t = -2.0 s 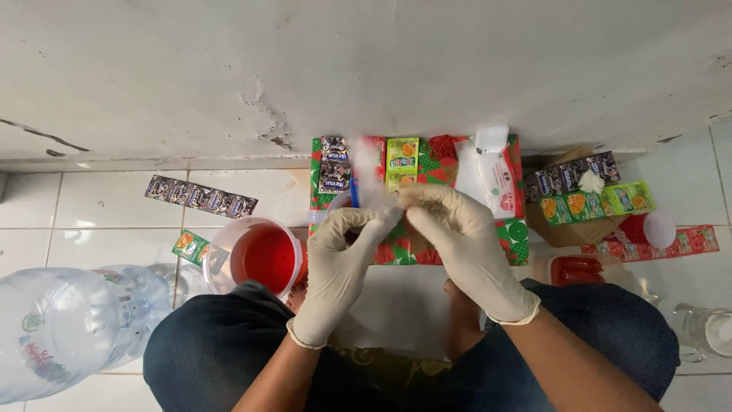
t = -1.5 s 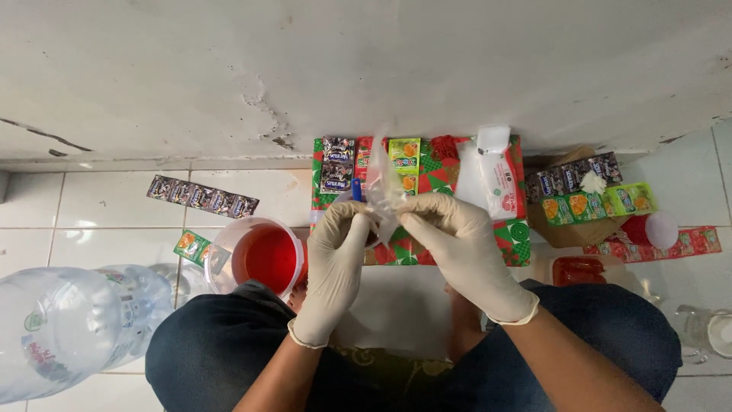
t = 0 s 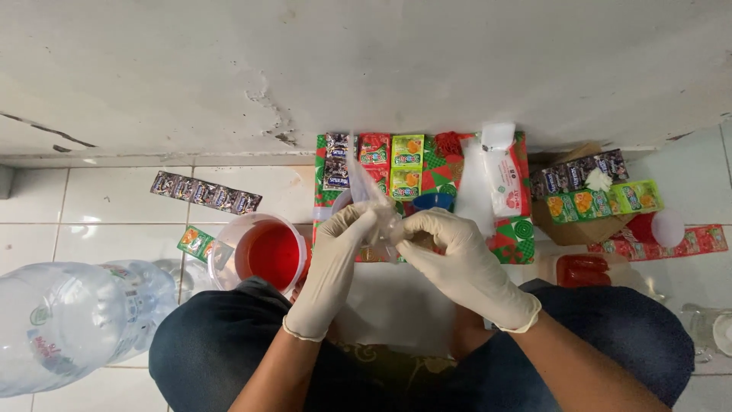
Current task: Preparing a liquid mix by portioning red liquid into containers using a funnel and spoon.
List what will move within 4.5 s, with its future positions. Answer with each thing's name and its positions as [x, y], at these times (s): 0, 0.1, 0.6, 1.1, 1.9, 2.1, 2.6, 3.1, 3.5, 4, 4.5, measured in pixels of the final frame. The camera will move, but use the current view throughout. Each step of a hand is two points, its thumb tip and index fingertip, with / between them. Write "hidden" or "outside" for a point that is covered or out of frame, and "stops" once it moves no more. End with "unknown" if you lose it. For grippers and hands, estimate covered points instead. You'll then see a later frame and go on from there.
clear narrow plastic bag: [371, 204] [366, 201] [361, 207] [400, 230] [405, 228] [400, 224] [400, 225] [403, 221] [399, 228] [399, 236] [396, 234]
left hand: [376, 213]/[383, 208] [378, 216]/[383, 206] [369, 208]/[374, 206] [414, 251]/[412, 269] [398, 233]/[397, 219] [393, 229]/[393, 221] [392, 226]/[393, 218] [403, 234]/[397, 222] [387, 221]/[387, 208] [397, 229]/[394, 224] [383, 223]/[384, 220]
right hand: [402, 244]/[393, 238] [399, 248]/[392, 243] [396, 256]/[394, 242] [414, 230]/[406, 221] [417, 226]/[413, 224] [417, 224]/[410, 222] [413, 227]/[409, 221] [418, 221]/[413, 217] [418, 227]/[411, 221] [414, 232]/[406, 226] [414, 228]/[406, 227]

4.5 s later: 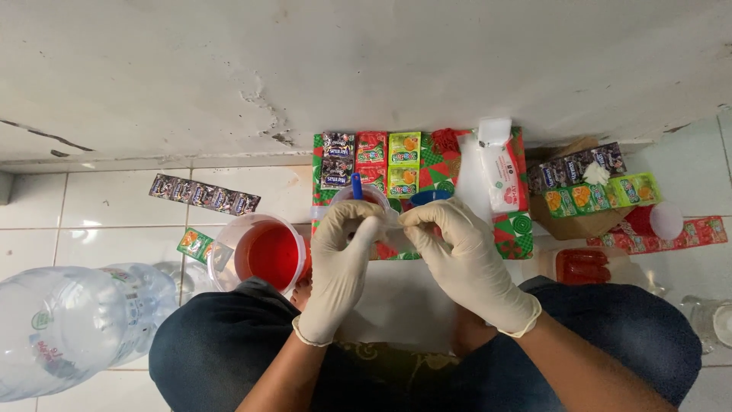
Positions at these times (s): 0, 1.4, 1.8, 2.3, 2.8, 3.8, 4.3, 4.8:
clear narrow plastic bag: [392, 232] [393, 224] [423, 230] [401, 224] [406, 222] [397, 210] [407, 179] [401, 174]
left hand: [379, 222]/[381, 218] [379, 216]/[375, 203] [389, 229]/[391, 229] [410, 240]/[401, 234] [396, 233]/[395, 236] [390, 226]/[391, 226] [399, 227]/[392, 215] [395, 224]/[397, 219]
right hand: [411, 226]/[402, 226] [409, 224]/[404, 218] [421, 208]/[417, 205] [404, 223]/[402, 216] [410, 218]/[413, 202] [412, 211]/[416, 184] [414, 216]/[409, 210] [407, 231]/[404, 215]

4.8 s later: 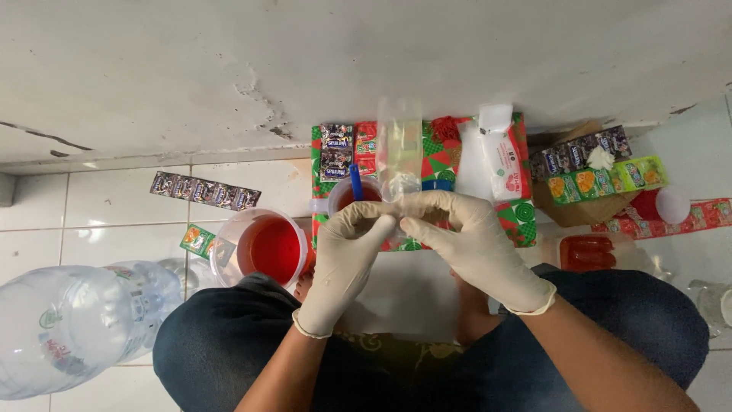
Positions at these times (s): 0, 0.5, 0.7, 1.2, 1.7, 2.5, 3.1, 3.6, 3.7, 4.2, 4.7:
clear narrow plastic bag: [399, 166] [410, 161] [429, 160] [430, 178] [455, 189] [452, 186] [409, 210] [399, 222] [399, 222] [407, 230] [401, 218]
left hand: [394, 218]/[397, 212] [410, 224]/[405, 215] [401, 225]/[402, 219] [399, 240]/[404, 232] [407, 255]/[416, 248] [396, 221]/[399, 212] [404, 222]/[396, 212] [388, 215]/[388, 210] [386, 214]/[388, 210] [401, 222]/[401, 216] [381, 209]/[385, 210]
right hand: [406, 224]/[403, 209] [411, 210]/[407, 199] [401, 220]/[404, 205] [417, 214]/[411, 196] [455, 169]/[457, 162] [474, 159]/[474, 151] [415, 206]/[410, 196] [429, 219]/[409, 198] [427, 219]/[412, 198] [407, 218]/[403, 213] [419, 205]/[413, 202]

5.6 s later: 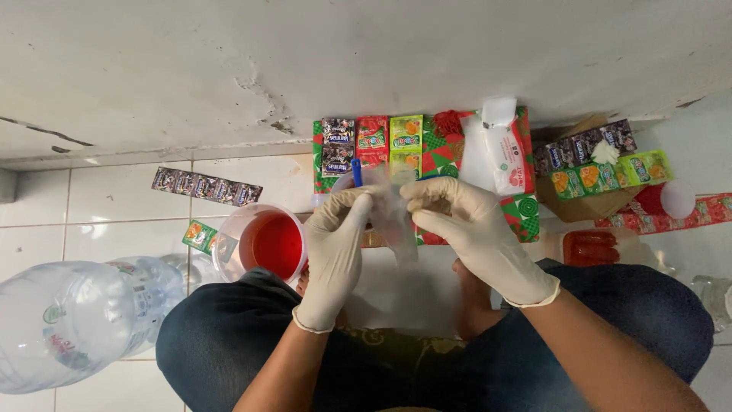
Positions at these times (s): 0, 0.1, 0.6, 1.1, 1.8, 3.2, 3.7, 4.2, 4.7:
clear narrow plastic bag: [393, 215] [391, 214] [393, 203] [414, 178] [434, 161] [379, 150] [373, 191] [398, 182] [425, 227]
left hand: [372, 194]/[377, 198] [367, 193]/[373, 197] [354, 191]/[363, 192] [424, 221]/[412, 213] [425, 234]/[425, 231] [388, 207]/[388, 207] [370, 194]/[370, 180] [329, 187]/[337, 180] [395, 220]/[407, 210]
right hand: [412, 215]/[405, 198] [410, 225]/[401, 200] [415, 208]/[409, 196] [433, 187]/[433, 169] [433, 186]/[434, 177] [400, 235]/[396, 236] [404, 262]/[403, 263] [473, 190]/[460, 181] [442, 209]/[430, 173]

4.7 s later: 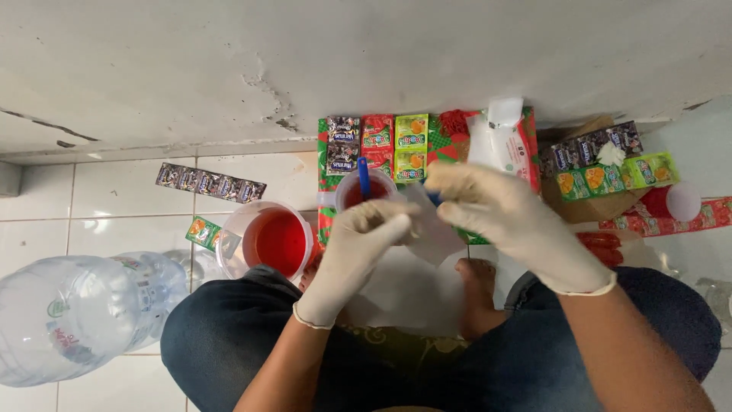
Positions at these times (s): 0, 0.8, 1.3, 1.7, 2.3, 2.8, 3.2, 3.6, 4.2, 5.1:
clear narrow plastic bag: [429, 225] [402, 202] [403, 206] [410, 211] [407, 207] [405, 208] [409, 207] [426, 209] [429, 216] [431, 213]
blue plastic funnel: [436, 197] [436, 197] [436, 197] [436, 197] [436, 197] [436, 197] [436, 197] [436, 197] [437, 175] [454, 131]
left hand: [399, 219]/[410, 208] [406, 214]/[398, 198] [408, 216]/[404, 211] [394, 208]/[395, 204] [398, 211]/[389, 191] [400, 206]/[395, 195] [402, 207]/[397, 197] [418, 211]/[413, 200] [426, 218]/[420, 211] [427, 215]/[419, 216]
right hand: [447, 207]/[434, 172] [420, 219]/[402, 203] [411, 215]/[407, 202] [420, 203]/[418, 199] [423, 198]/[420, 193] [417, 201]/[414, 196] [431, 199]/[421, 186] [460, 175]/[458, 151] [426, 169]/[427, 156] [452, 161]/[452, 159]

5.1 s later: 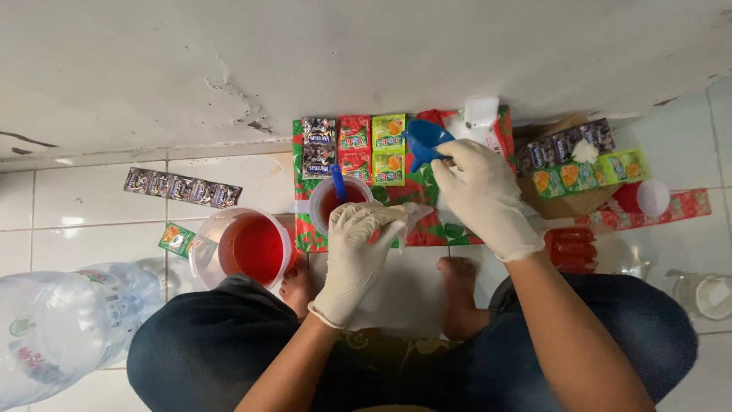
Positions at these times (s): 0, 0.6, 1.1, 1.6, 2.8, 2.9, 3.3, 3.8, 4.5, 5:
clear narrow plastic bag: [412, 217] [388, 213] [378, 222] [392, 267] [374, 259] [362, 247] [319, 236] hidden hidden hidden
blue plastic funnel: [426, 142] [403, 163] [387, 182] [385, 198] [378, 196] [364, 193] [286, 203] [222, 244] [237, 237] [237, 231]
blue plastic spoon: [340, 187] [340, 187] [340, 187] [340, 187] [340, 187] [340, 187] [340, 187] [340, 187] [312, 224] [294, 226]
left hand: [407, 219]/[400, 221] [380, 213]/[373, 207] [376, 216]/[371, 209] [374, 211]/[381, 216] [383, 210]/[389, 217] [380, 210]/[380, 221] [318, 216]/[328, 205] [268, 243]/[270, 256] [274, 229]/[274, 237] [276, 226]/[270, 226]
right hand: [432, 165]/[433, 162] [444, 185]/[432, 181] [418, 202]/[412, 195] [416, 209]/[409, 209] [404, 201]/[388, 189] [394, 203]/[376, 191] [342, 226]/[304, 208] [321, 200]/[314, 172] [315, 221]/[315, 216] [305, 228]/[301, 222]

